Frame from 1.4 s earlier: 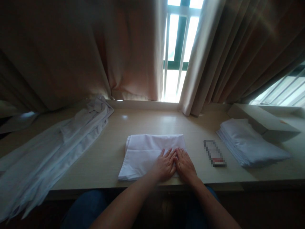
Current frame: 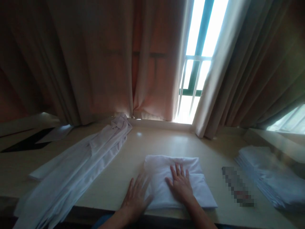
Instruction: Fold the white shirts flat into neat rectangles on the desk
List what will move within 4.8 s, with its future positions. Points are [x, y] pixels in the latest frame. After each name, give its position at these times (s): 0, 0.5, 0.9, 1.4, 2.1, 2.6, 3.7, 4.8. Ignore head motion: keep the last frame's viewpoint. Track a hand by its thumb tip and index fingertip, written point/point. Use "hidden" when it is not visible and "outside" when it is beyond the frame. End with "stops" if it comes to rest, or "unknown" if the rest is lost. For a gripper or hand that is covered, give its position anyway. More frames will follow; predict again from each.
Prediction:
left hand: [149, 196]/[150, 179] [182, 167]/[183, 162] [162, 165]/[160, 156] [155, 164]/[147, 155] [154, 165]/[148, 156] [155, 163]/[148, 154] [153, 197]/[150, 178] [158, 175]/[155, 163]
right hand: [167, 178]/[172, 166] [168, 179]/[169, 166] [167, 178]/[172, 166] [160, 173]/[165, 161] [176, 164]/[179, 155] [187, 164]/[191, 157] [186, 186]/[187, 173] [186, 185]/[187, 173]

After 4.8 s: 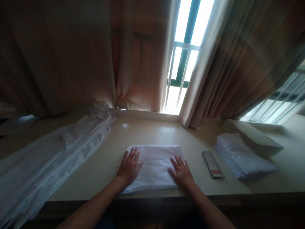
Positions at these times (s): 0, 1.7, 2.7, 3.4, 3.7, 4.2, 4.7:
folded white shirt: [154, 166] [159, 183] [164, 175] [160, 162] stops
right hand: [170, 168]/[172, 158] [164, 165]/[167, 154] [166, 150]/[166, 142] [162, 148]/[166, 142] [167, 145]/[172, 140] unknown

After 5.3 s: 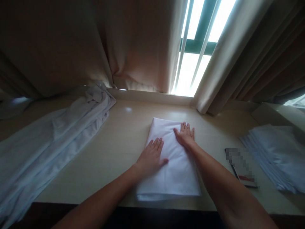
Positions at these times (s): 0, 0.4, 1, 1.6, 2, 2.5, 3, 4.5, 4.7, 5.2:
left hand: [168, 158]/[165, 141] [156, 202]/[154, 173] [154, 204]/[152, 172] [154, 203]/[152, 171] [149, 206]/[153, 185] [153, 144]/[153, 135] [158, 146]/[152, 135] [190, 143]/[189, 134] [189, 147]/[188, 136] [155, 214]/[160, 189]
right hand: [176, 129]/[183, 123] [175, 129]/[182, 123] [136, 156]/[144, 141] unknown

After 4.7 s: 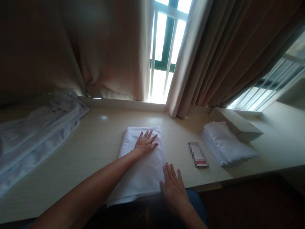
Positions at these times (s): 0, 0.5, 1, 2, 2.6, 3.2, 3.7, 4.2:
folded white shirt: [141, 162] [141, 162] [143, 166] [142, 177] [144, 158] [138, 166] [138, 163] [140, 163]
left hand: [157, 144]/[157, 135] [124, 203]/[129, 180] [100, 215]/[123, 194] [103, 212]/[121, 201] [86, 163]/[101, 153] [123, 136]/[123, 139] [133, 140]/[135, 138] [140, 141]/[135, 134]
right hand: [163, 181]/[164, 166] [130, 203]/[133, 177] [173, 199]/[163, 183] [174, 209]/[161, 199] [180, 151]/[173, 148] unknown

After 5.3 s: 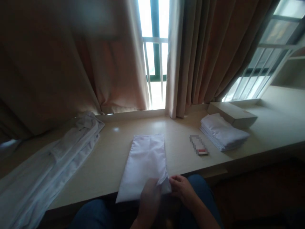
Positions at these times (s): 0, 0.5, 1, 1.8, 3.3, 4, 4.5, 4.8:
folded white shirt: [147, 165] [147, 166] [147, 166] [148, 166] [150, 165] [148, 171] stops
left hand: [159, 185]/[162, 183] [158, 183]/[160, 181] [163, 191]/[167, 186] [163, 192]/[167, 187] [155, 175]/[157, 163] [149, 174]/[151, 165] [127, 182]/[133, 168] [127, 187]/[134, 172]
right hand: [172, 178]/[171, 180] [170, 177]/[168, 183] [166, 180]/[169, 184] [173, 175]/[168, 178] [162, 165]/[157, 160] [171, 178]/[160, 171] [168, 186]/[159, 177] [164, 173]/[161, 171]

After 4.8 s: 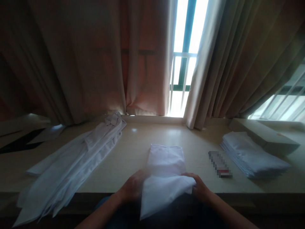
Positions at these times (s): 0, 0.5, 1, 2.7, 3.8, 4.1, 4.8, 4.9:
folded white shirt: [166, 177] [167, 157] [168, 156] [165, 160] [166, 162] stops
left hand: [146, 190]/[153, 176] [153, 156]/[151, 163] [153, 156]/[152, 160] [153, 150]/[147, 154] [164, 160]/[160, 150] [164, 160]/[160, 150] [160, 160]/[159, 149] [161, 160]/[160, 149]
right hand: [186, 185]/[181, 182] [182, 151]/[181, 160] [183, 157]/[181, 158] [185, 162]/[185, 159] [185, 162]/[184, 159] [184, 162]/[184, 159] [155, 154]/[159, 149] [157, 154]/[161, 149]

